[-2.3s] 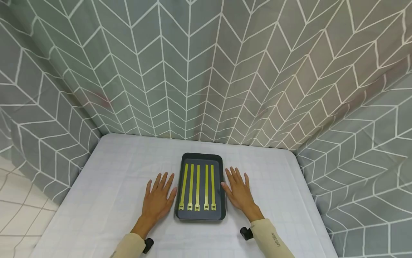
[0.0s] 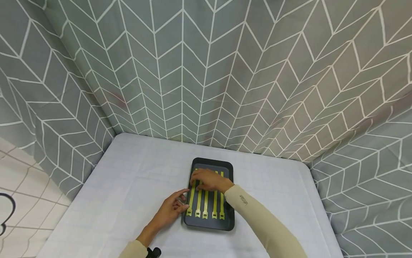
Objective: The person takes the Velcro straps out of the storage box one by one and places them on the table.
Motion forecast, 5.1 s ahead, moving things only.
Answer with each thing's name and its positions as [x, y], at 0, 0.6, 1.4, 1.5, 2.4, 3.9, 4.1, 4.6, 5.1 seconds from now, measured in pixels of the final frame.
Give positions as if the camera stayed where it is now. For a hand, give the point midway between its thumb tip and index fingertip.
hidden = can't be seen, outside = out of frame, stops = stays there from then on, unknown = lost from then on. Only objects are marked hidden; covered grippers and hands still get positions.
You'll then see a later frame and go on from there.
yellow Velcro strap: [192, 192] [192, 192] [193, 192] [194, 192] [199, 184] [228, 171] [235, 173] [253, 181] [260, 189]
right hand: [191, 189] [190, 191] [192, 193] [192, 192] [197, 186] [226, 173] [234, 174] [250, 181] [259, 189]

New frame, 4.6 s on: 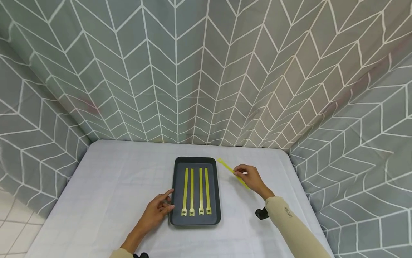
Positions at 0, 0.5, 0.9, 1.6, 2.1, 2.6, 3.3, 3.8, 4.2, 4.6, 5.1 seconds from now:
yellow Velcro strap: [234, 173] [243, 180] [250, 187] [250, 187] [250, 188] [248, 187] [238, 188] stops
right hand: [232, 174] [242, 181] [250, 189] [253, 191] [254, 191] [254, 192] [241, 183] [228, 179] [217, 177] [204, 178] [188, 186]

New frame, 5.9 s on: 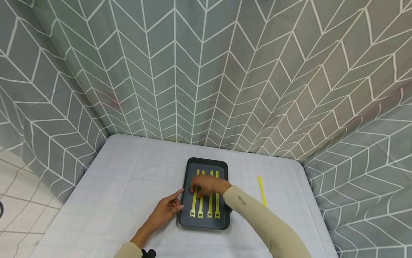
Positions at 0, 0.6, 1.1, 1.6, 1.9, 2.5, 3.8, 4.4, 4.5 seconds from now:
yellow Velcro strap: [195, 193] [195, 194] [193, 193] [193, 192] [193, 191] [199, 184] [224, 170] [240, 180] [243, 184]
right hand: [193, 197] [192, 198] [191, 198] [190, 196] [189, 194] [197, 187] [219, 168] [239, 177] [242, 181]

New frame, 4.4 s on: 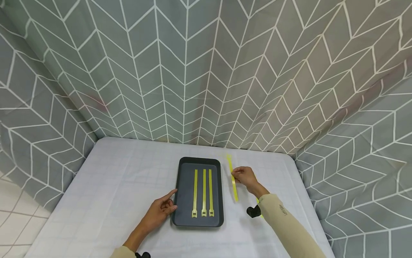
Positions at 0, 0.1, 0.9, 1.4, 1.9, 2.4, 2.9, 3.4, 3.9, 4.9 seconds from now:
yellow Velcro strap: [232, 177] [235, 181] [245, 191] stops
right hand: [231, 175] [234, 178] [244, 188] [246, 190] [248, 191] [249, 191] [248, 189] [239, 179] [226, 177] [203, 187]

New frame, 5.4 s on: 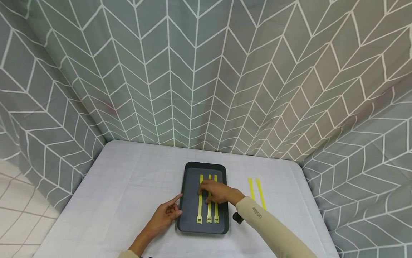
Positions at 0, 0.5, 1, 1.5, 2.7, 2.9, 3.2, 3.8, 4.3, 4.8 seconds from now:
yellow Velcro strap: [200, 198] [200, 197] [199, 197] [199, 197] [196, 191] [196, 186] [199, 180] [217, 171] [230, 170] [241, 182]
right hand: [201, 200] [197, 199] [195, 200] [193, 201] [193, 192] [196, 188] [197, 181] [216, 174] [228, 172] [240, 181]

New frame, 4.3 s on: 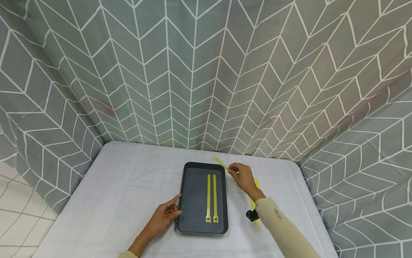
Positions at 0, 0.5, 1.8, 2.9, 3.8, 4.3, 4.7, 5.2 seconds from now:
yellow Velcro strap: [229, 170] [240, 182] [244, 199] stops
right hand: [227, 171] [239, 181] [244, 199] [245, 200] [236, 187] [226, 181] [215, 186] [206, 193]

